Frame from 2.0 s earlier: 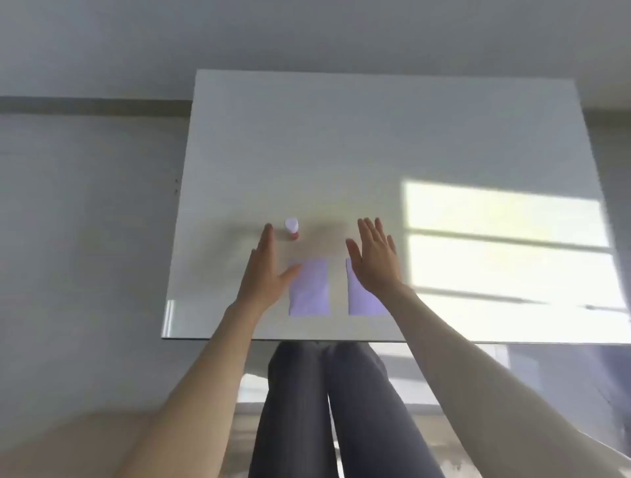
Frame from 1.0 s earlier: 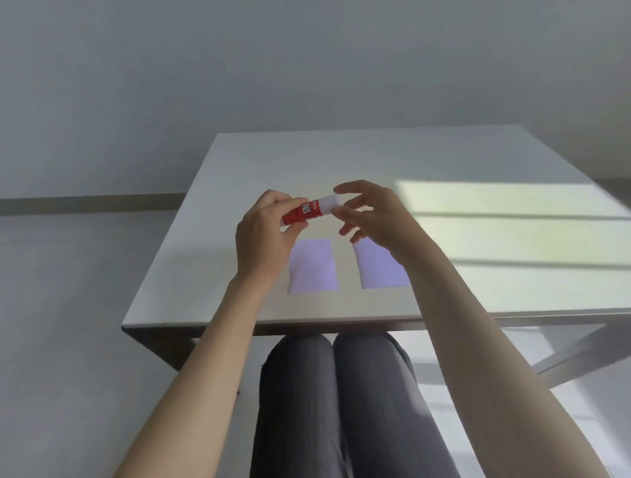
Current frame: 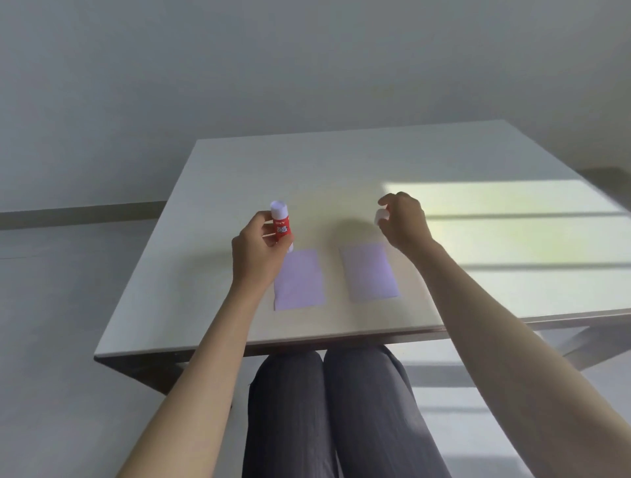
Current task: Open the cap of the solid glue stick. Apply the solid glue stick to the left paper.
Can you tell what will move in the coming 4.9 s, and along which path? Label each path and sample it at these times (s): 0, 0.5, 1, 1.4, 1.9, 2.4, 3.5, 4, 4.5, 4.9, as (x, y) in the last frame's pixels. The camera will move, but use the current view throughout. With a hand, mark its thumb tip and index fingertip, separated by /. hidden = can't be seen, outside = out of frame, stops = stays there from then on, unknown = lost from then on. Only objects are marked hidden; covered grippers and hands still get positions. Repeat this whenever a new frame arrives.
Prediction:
red glue stick: (282, 226) (289, 214) (294, 205) (299, 210) (306, 213) (307, 214) (291, 265) (298, 268) (313, 268) (331, 276)
left hand: (287, 233)/(283, 224) (299, 215)/(292, 214) (307, 207)/(299, 204) (307, 213)/(302, 208) (315, 216)/(310, 212) (316, 217)/(313, 209) (289, 290)/(276, 232) (288, 291)/(283, 243) (287, 291)/(287, 251) (287, 293)/(285, 250)
right hand: (388, 213)/(383, 203) (327, 224)/(334, 202) (328, 208)/(316, 239) (324, 213)/(321, 243) (336, 208)/(319, 238) (339, 205)/(317, 233) (288, 270)/(288, 264) (300, 269)/(299, 261) (314, 271)/(315, 262) (332, 276)/(331, 269)

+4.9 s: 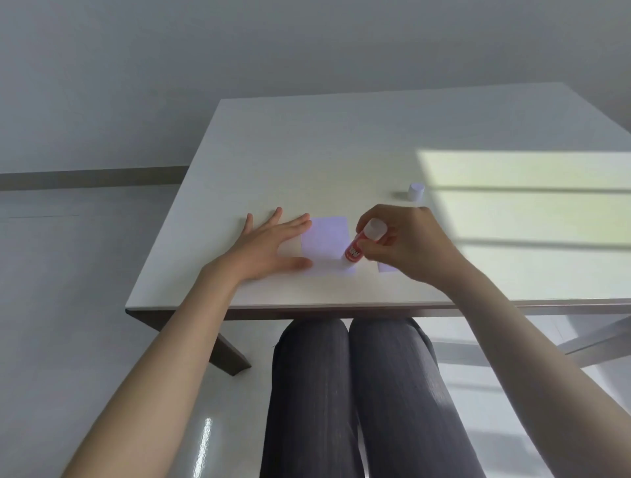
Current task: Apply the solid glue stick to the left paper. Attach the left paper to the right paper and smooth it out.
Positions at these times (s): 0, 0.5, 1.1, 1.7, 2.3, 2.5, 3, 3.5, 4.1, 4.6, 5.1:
red glue stick: (363, 243) (365, 194) (294, 164) (295, 177) stops
purple paper sheet: (326, 245) (326, 245) (326, 245) (316, 250) (356, 193) (365, 192) (407, 228) (408, 230) (403, 237) (365, 241) (358, 236)
left hand: (312, 260)/(312, 217) (310, 251)/(309, 203) (295, 158)/(295, 178) (299, 179)/(297, 180) (320, 224)/(322, 224) (340, 218)/(339, 216) (380, 236)/(378, 241) (380, 239)/(374, 242) (379, 245)/(374, 213) (345, 251)/(343, 215) (344, 261)/(341, 212)
right hand: (363, 244)/(363, 236) (379, 197)/(376, 198) (322, 238)/(325, 215) (304, 308)/(322, 300) (400, 217)/(394, 218) (404, 227)/(398, 230) (431, 248)/(435, 255) (433, 255)/(434, 261) (429, 256)/(421, 219) (389, 258)/(369, 225) (355, 244)/(355, 214)

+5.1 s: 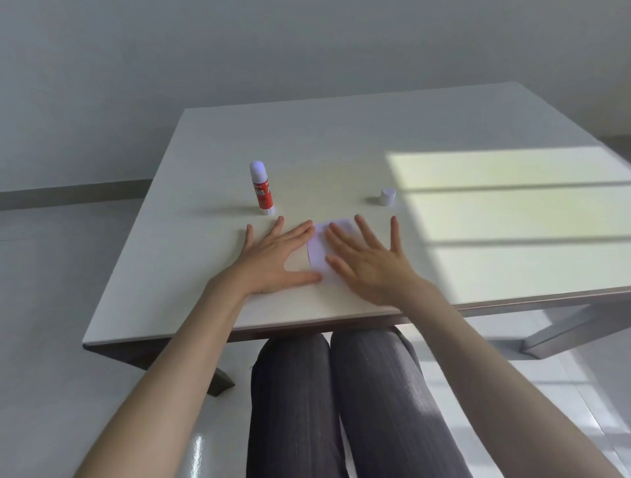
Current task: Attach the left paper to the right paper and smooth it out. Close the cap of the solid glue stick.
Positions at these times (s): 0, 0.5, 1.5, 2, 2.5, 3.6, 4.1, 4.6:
red glue stick: (262, 188) (262, 188) (262, 188) (271, 186) (290, 181) (290, 188) (274, 196) (284, 204)
white glue stick cap: (387, 197) (387, 197) (387, 197) (387, 197) (387, 197) (387, 197) (367, 203) (302, 193)
left hand: (319, 272)/(314, 221) (320, 275)/(314, 222) (315, 265)/(307, 220) (277, 177)/(277, 201) (300, 163)/(301, 169) (305, 159)/(285, 179) (293, 197)/(282, 186) (303, 206)/(291, 183)
right hand: (329, 255)/(328, 223) (331, 242)/(336, 210) (337, 266)/(340, 219) (350, 222)/(351, 207) (308, 208)/(315, 208) (288, 228)/(310, 213) (375, 203)/(365, 194) (307, 191)/(300, 179)

